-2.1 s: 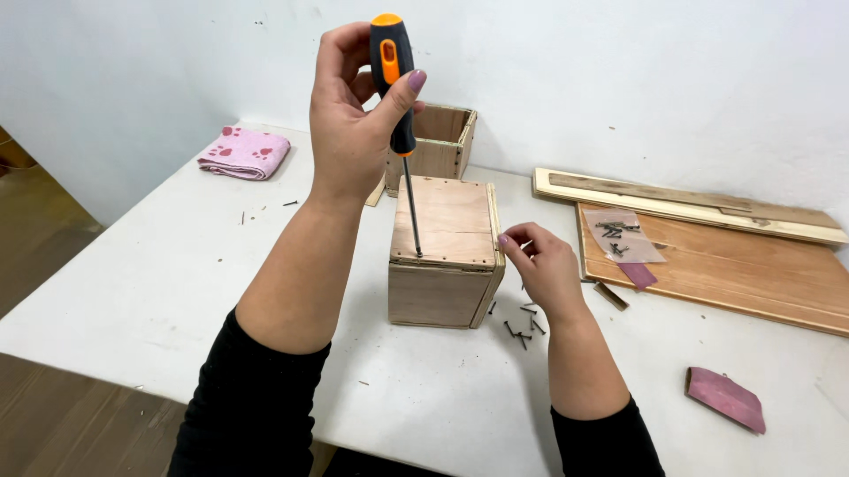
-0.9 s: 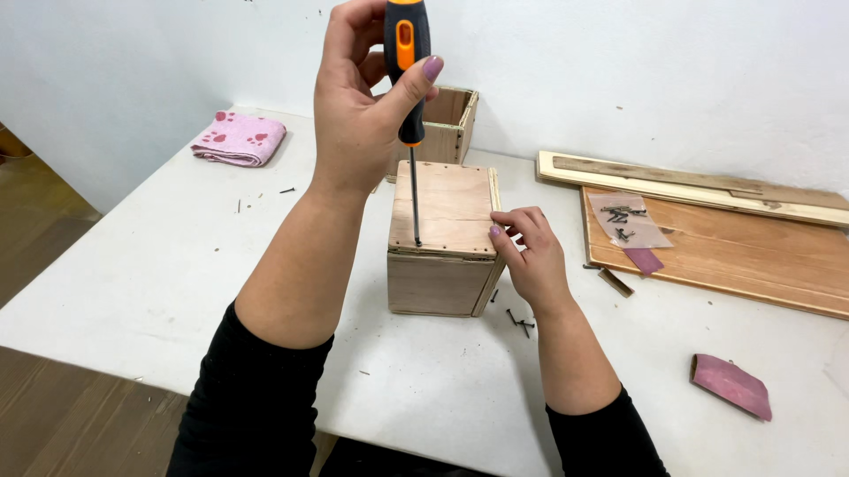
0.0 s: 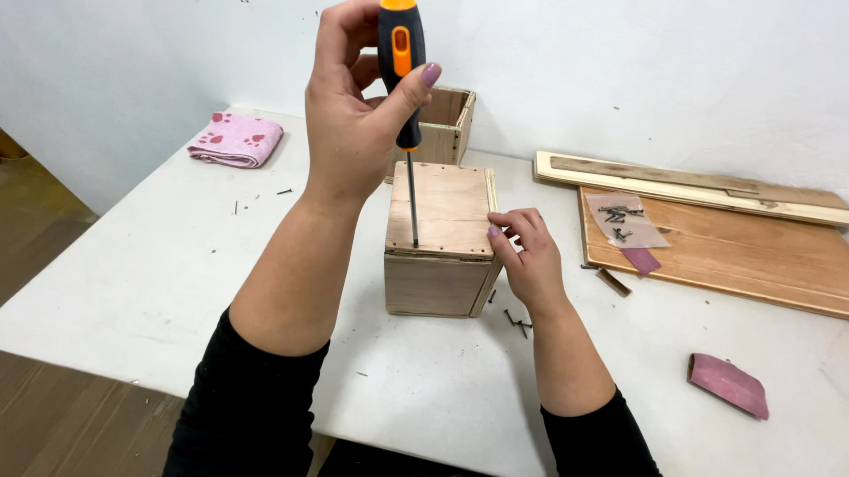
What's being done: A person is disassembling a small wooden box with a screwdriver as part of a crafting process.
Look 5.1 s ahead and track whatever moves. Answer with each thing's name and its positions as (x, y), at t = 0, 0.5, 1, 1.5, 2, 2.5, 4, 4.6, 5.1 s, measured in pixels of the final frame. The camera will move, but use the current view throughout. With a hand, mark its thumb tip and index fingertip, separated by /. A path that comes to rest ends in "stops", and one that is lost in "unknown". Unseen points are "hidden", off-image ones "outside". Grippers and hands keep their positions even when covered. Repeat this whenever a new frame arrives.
black and orange screwdriver: (407, 122) (436, 123) (437, 116) (424, 115) (433, 120) hidden (428, 113) (407, 134) (432, 138)
left hand: (434, 69)/(393, 23) (487, 82)/(454, 30) (490, 11)/(465, 44) outside/(445, 36) (495, 13)/(479, 45) (460, 42)/(432, 81) (433, 37)/(460, 25) outside/(412, 22) (450, 61)/(448, 59)
right hand: (494, 230)/(487, 222) (413, 212)/(442, 149) (406, 110)/(421, 119) (452, 142)/(398, 130) (388, 184)/(396, 145) (432, 180)/(475, 185) (436, 178)/(477, 182) (431, 185)/(467, 189) (434, 182)/(473, 184)

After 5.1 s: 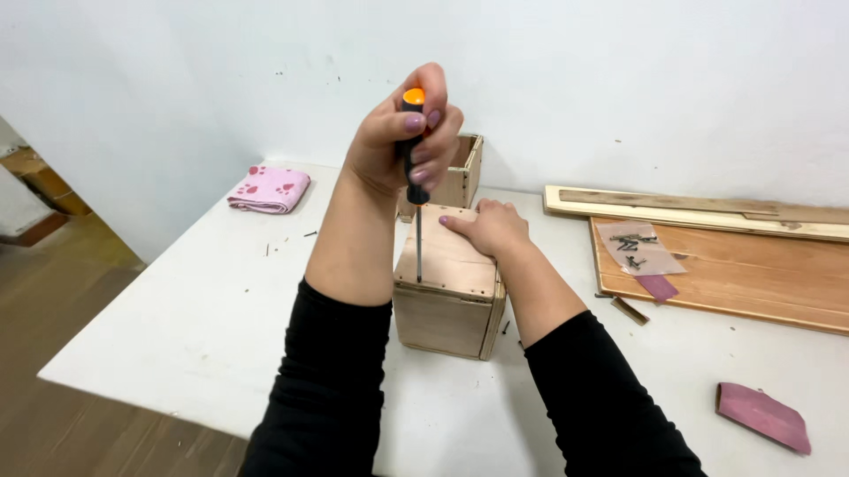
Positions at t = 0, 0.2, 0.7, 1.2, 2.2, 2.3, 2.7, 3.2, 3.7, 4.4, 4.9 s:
black and orange screwdriver: (417, 182) (433, 178) (410, 178) (410, 174) (411, 167) (374, 165) (392, 173) (402, 149) (417, 167) (401, 168) (415, 156)
plywood box with screwed panels: (451, 282) (452, 284) (450, 286) (450, 285) (449, 278) (450, 279) (443, 282) (450, 274) (444, 275) (441, 275) (423, 264)
left hand: (424, 123)/(426, 120) (483, 104)/(463, 110) (417, 111)/(423, 111) (442, 91)/(429, 104) (444, 86)/(441, 92) (376, 73)/(372, 91) (414, 111)/(417, 123) (434, 70)/(415, 98) (457, 134)/(461, 123) (430, 127)/(440, 107) (459, 93)/(458, 81)
right hand: (438, 218)/(477, 218) (439, 219)/(476, 223) (439, 220)/(478, 224) (439, 218)/(478, 224) (434, 215)/(471, 216) (435, 215)/(473, 217) (460, 328)/(436, 259) (441, 299)/(444, 258) (445, 309)/(433, 252) (445, 308)/(433, 254) (424, 248)/(437, 185)

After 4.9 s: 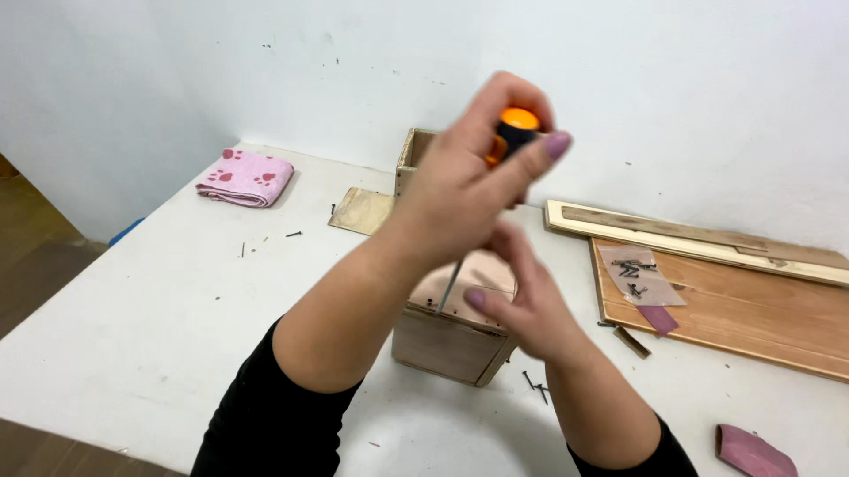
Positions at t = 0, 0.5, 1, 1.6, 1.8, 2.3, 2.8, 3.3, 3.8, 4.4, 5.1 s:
black and orange screwdriver: (483, 205) (486, 199) (489, 188) (492, 183) (470, 177) (470, 185) (470, 182) (477, 181) (466, 173) (447, 165) (447, 176)
plywood box with screwed panels: (455, 314) (454, 312) (455, 300) (464, 295) (460, 294) (467, 295) (464, 293) (459, 293) (464, 282) stops
left hand: (559, 139)/(551, 120) (441, 328)/(438, 277) (449, 323)/(436, 279) (457, 318)/(444, 277) (450, 317)/(436, 278) (451, 315)/(436, 278) (450, 316)/(433, 282) (450, 321)/(433, 283) (458, 302)/(440, 269) (459, 301)/(441, 270) (453, 298)/(435, 264)
right hand: (460, 298)/(474, 220) (502, 149)/(478, 154) (515, 140)/(488, 148) (527, 157)/(505, 170) (492, 133)/(470, 162) (466, 142)/(459, 139) (481, 64)/(487, 93) (492, 77)/(495, 94) (455, 84)/(472, 96) (432, 79)/(445, 86) (421, 124)/(441, 123)

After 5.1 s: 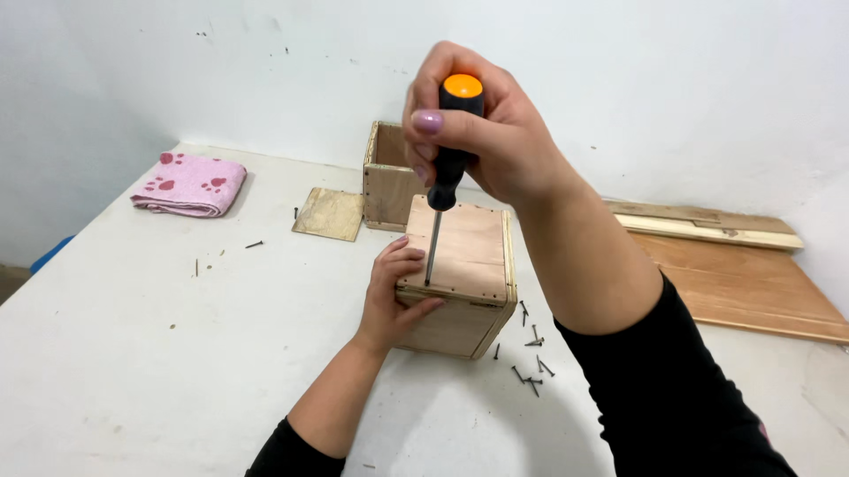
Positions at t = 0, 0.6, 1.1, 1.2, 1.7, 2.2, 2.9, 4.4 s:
black and orange screwdriver: (446, 178) (452, 176) (445, 166) (436, 166) (454, 158) (453, 160) (466, 182) (473, 173)
right hand: (413, 119)/(434, 116) (460, 85)/(437, 114) (442, 62)/(434, 74) (419, 71)/(409, 78) (461, 18)/(458, 72) (448, 43)/(455, 64) (454, 94)/(469, 107) (473, 71)/(485, 73)

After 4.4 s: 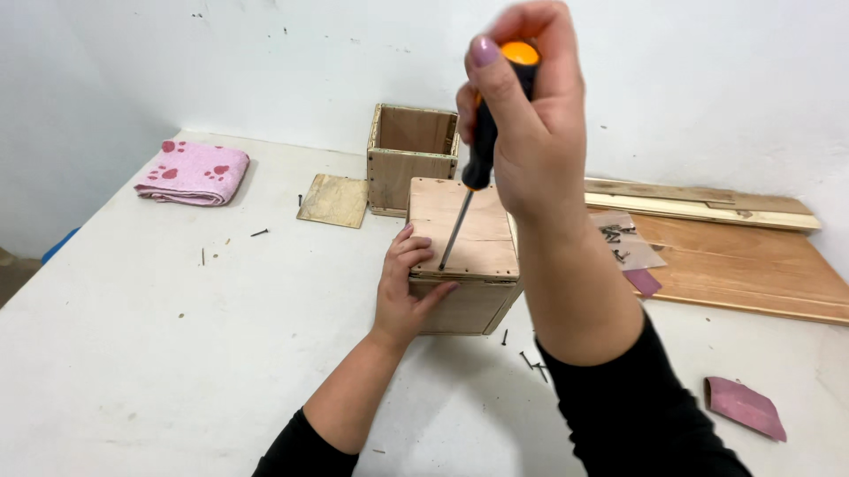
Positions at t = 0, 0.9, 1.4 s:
black and orange screwdriver: (482, 155) (453, 151) (498, 150)
right hand: (481, 45)/(494, 47) (446, 51)/(416, 74) (530, 19)/(525, 67)

